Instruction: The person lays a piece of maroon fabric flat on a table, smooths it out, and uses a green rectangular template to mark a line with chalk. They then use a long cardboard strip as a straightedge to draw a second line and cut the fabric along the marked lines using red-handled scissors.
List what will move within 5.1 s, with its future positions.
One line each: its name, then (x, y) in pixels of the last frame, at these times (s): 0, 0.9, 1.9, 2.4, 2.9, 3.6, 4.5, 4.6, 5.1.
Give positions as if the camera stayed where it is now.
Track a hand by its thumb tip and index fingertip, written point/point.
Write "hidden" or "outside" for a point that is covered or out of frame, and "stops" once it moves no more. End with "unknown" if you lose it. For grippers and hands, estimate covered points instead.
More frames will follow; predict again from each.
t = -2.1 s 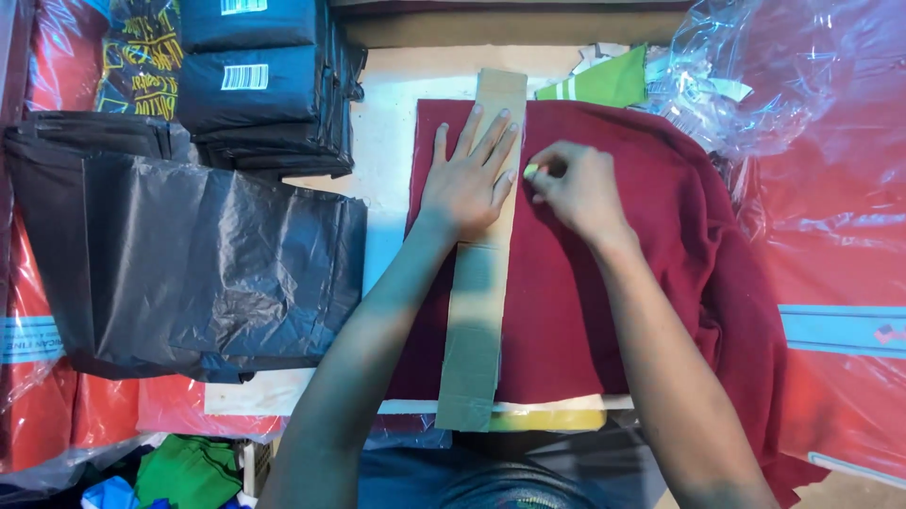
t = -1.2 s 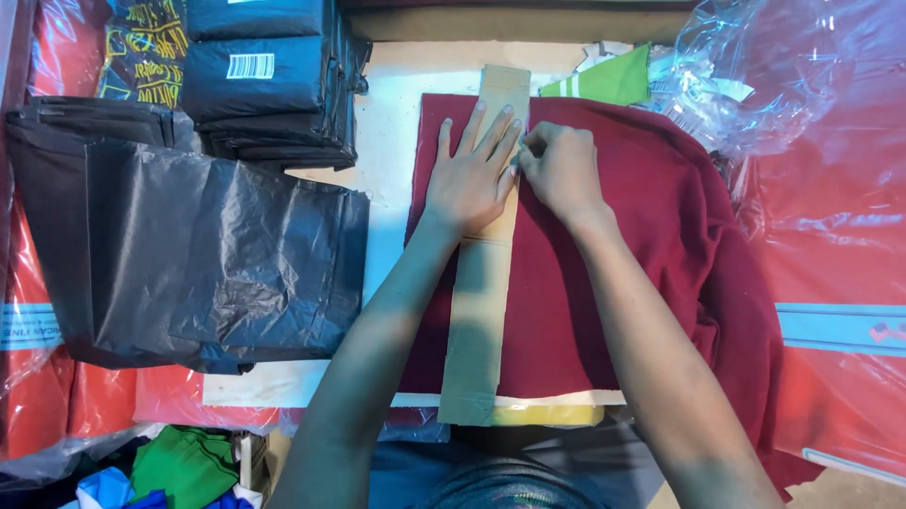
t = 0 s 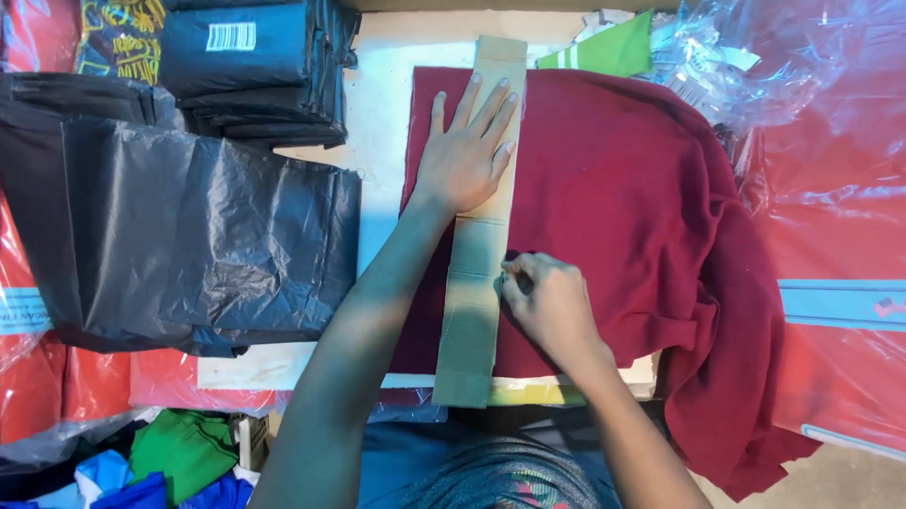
small yellow-green chalk: (504, 274) (501, 255) hidden hidden hidden hidden (524, 286) (520, 258) (504, 254)
left hand: (514, 147)/(515, 95) (491, 250)/(498, 212) (490, 254)/(496, 208) (489, 246)/(500, 210) (494, 250)/(500, 209) (493, 256)/(499, 211) (495, 259)/(500, 225) (498, 265)/(503, 224) (501, 269)/(507, 227)
right hand: (508, 280)/(510, 276) (508, 259)/(500, 253) (510, 329)/(502, 331) (504, 342)/(502, 334) (505, 283)/(506, 278) (512, 367)/(508, 363) (532, 289)/(526, 280) (523, 267)/(518, 254) (509, 262)/(504, 248)

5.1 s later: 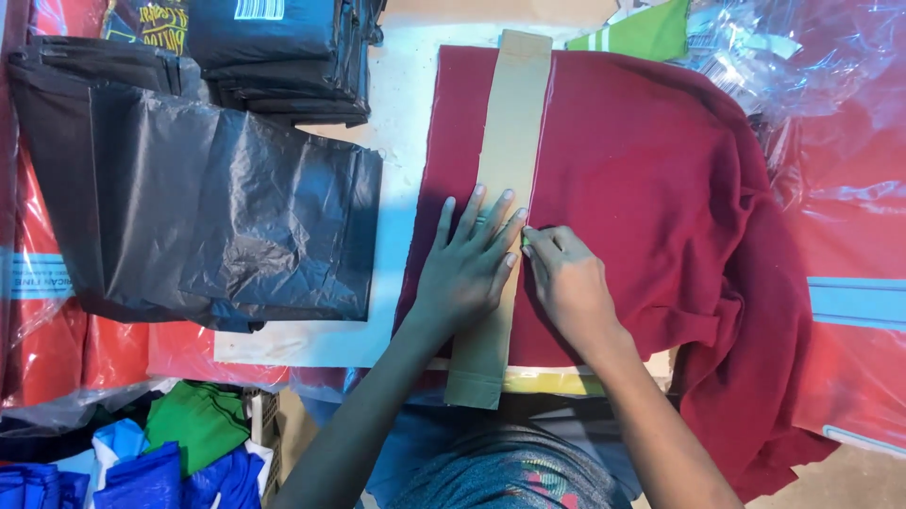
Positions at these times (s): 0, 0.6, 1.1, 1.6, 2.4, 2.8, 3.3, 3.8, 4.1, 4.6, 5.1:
long cardboard strip: (500, 218) (500, 221) (500, 220) (500, 219) (498, 218) (500, 217) (497, 217) (499, 218) (498, 218) (500, 218) (460, 223)
small yellow-green chalk: (525, 242) (523, 238) (524, 242) (520, 264) (515, 295) (505, 321) (514, 309) (508, 332) (503, 366) (507, 350) (549, 351)
left hand: (522, 257)/(531, 214) (521, 256)/(526, 214) (521, 257)/(525, 214) (518, 258)/(525, 213) (514, 255)/(523, 211) (516, 257)/(524, 213) (517, 258)/(523, 213) (517, 257)/(524, 213) (517, 260)/(520, 212) (517, 260)/(520, 210) (481, 266)/(483, 218)
right hand: (531, 250)/(525, 235) (526, 245)/(516, 226) (527, 247)/(520, 239) (523, 271)/(516, 260) (519, 301)/(510, 291) (507, 329)/(499, 316) (518, 317)/(511, 305) (507, 343)/(501, 333) (504, 375)/(503, 363) (507, 365)/(504, 348) (567, 361)/(551, 344)

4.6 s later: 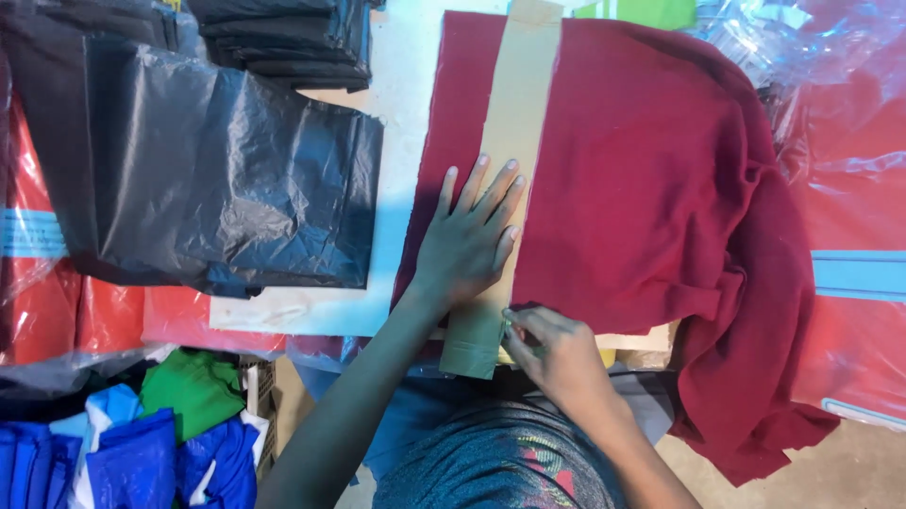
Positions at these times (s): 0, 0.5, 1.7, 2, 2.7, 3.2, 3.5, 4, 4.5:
long cardboard strip: (503, 187) (462, 192) (430, 228) (503, 239) (532, 209) (535, 212) (547, 31) outside outside
small yellow-green chalk: (507, 321) (549, 323) (583, 283) (585, 251) (583, 201) (620, 190) (681, 101) outside outside
left hand: (518, 230)/(524, 179) (482, 237)/(485, 187) (420, 257)/(380, 186) (493, 254)/(470, 201) (517, 225)/(486, 163) (525, 192)/(517, 167) (441, 8)/outside outside outside
right hand: (506, 336)/(503, 320) (566, 333)/(551, 316) (591, 285)/(583, 272) (588, 255)/(580, 237) (585, 212)/(585, 185) (628, 188)/(621, 174) (682, 105)/(689, 92) outside (588, 5)/outside

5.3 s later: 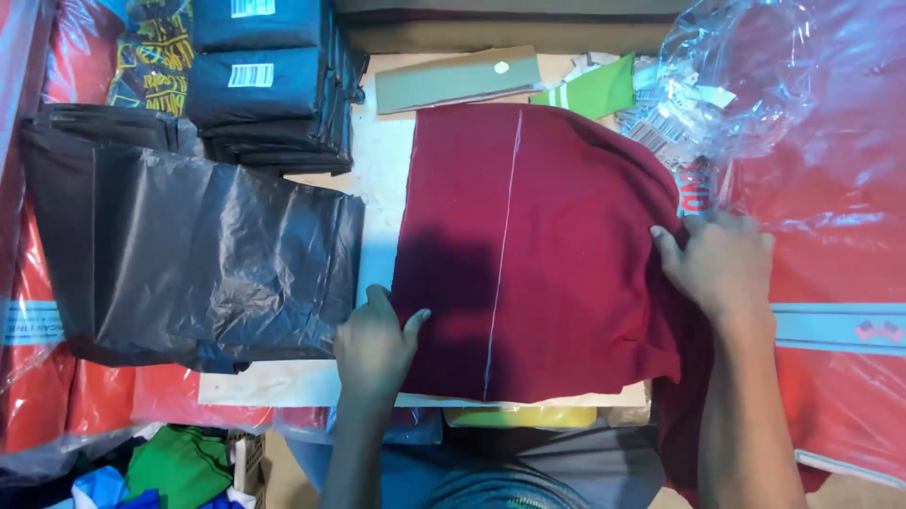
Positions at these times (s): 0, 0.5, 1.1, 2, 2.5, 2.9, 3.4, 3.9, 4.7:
left hand: (425, 310)/(383, 301) (426, 328)/(405, 313) (432, 287)/(415, 261) (497, 225)/(502, 186) (500, 170)/(495, 134) (508, 148)/(501, 105) (499, 263)/(489, 220) (495, 279)/(488, 235) (602, 307)/(578, 273)
right hand: (658, 230)/(688, 240) (697, 180)/(715, 182) (543, 301)/(555, 258) (522, 270)/(546, 222) (520, 195)/(547, 156) (518, 149)/(534, 104) (535, 268)/(553, 221) (536, 290)/(552, 244) (634, 311)/(626, 268)

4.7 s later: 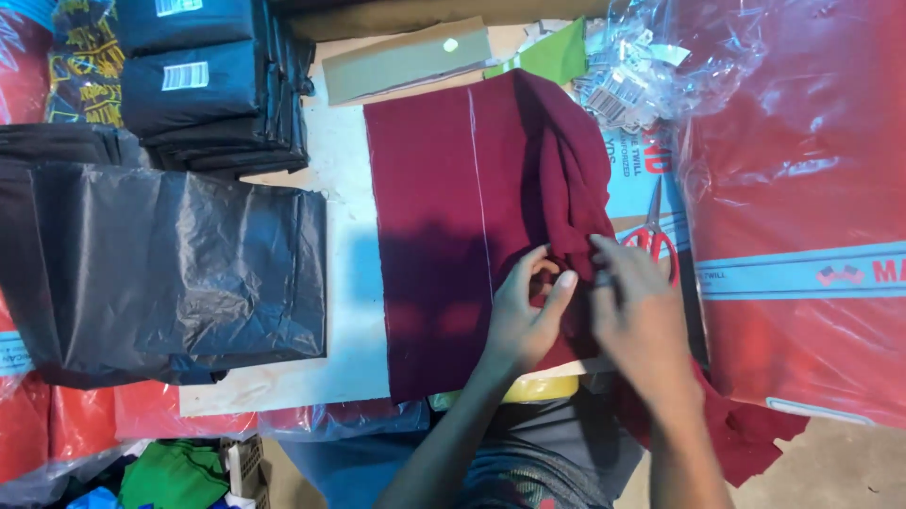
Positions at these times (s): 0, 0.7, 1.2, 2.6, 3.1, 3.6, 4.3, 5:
maroon fabric: (538, 240) (538, 239) (554, 244) (538, 196) (541, 212) stops
red-handled scissors: (651, 233) (647, 228) (752, 250) (666, 118) (573, 243) (544, 277) (539, 413) (509, 330)
left hand: (573, 281)/(549, 249) (575, 279)/(552, 269) (614, 290)/(601, 248) (402, 57)/(393, 53) (453, 232)/(449, 198) (485, 297)/(478, 250) (468, 376)/(481, 355) (471, 375)/(486, 355)
right hand: (604, 282)/(592, 240) (634, 251)/(657, 240) (716, 246)/(750, 213) (649, 137)/(678, 104) (551, 232)/(579, 199) (530, 284)/(543, 252) (524, 421)/(519, 401) (529, 350)/(521, 310)

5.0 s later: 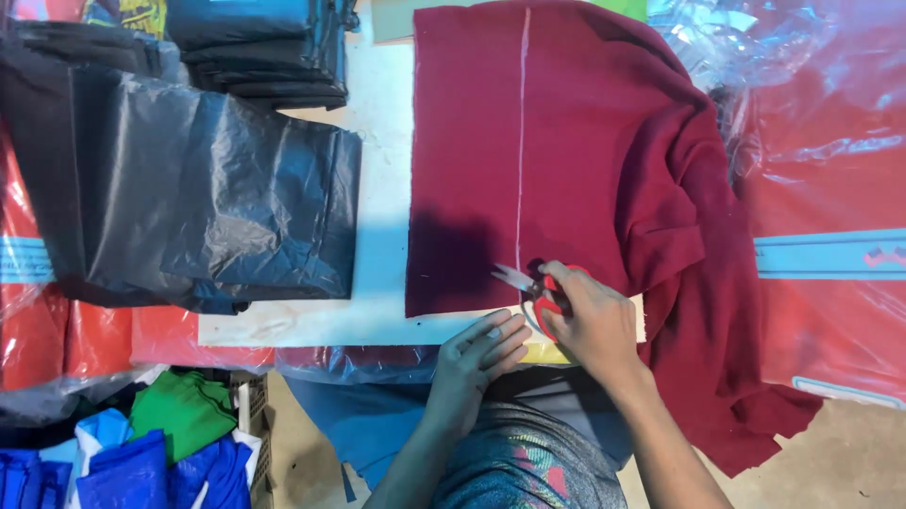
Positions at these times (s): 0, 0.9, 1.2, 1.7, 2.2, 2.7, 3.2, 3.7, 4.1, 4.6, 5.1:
red-handled scissors: (537, 288) (559, 365) (545, 392) (533, 377) (531, 371) (530, 369) stops
left hand: (498, 326)/(511, 311) (502, 294)/(510, 312) (501, 296)/(509, 327) (498, 296)/(507, 327) (500, 297)/(508, 328) (510, 296)/(513, 329) (507, 298)/(511, 319) (509, 298)/(512, 321) (508, 298)/(510, 319) (510, 297)/(512, 313) (508, 298)/(509, 321)
right hand: (553, 311)/(551, 269) (542, 372)/(542, 355) (528, 387)/(526, 404) (517, 373)/(518, 396) (514, 371)/(503, 374) (515, 384)/(504, 366) (510, 369)/(499, 372) (508, 366)/(495, 360) (506, 378)/(497, 357) (508, 356)/(499, 370) (509, 359)/(505, 386)

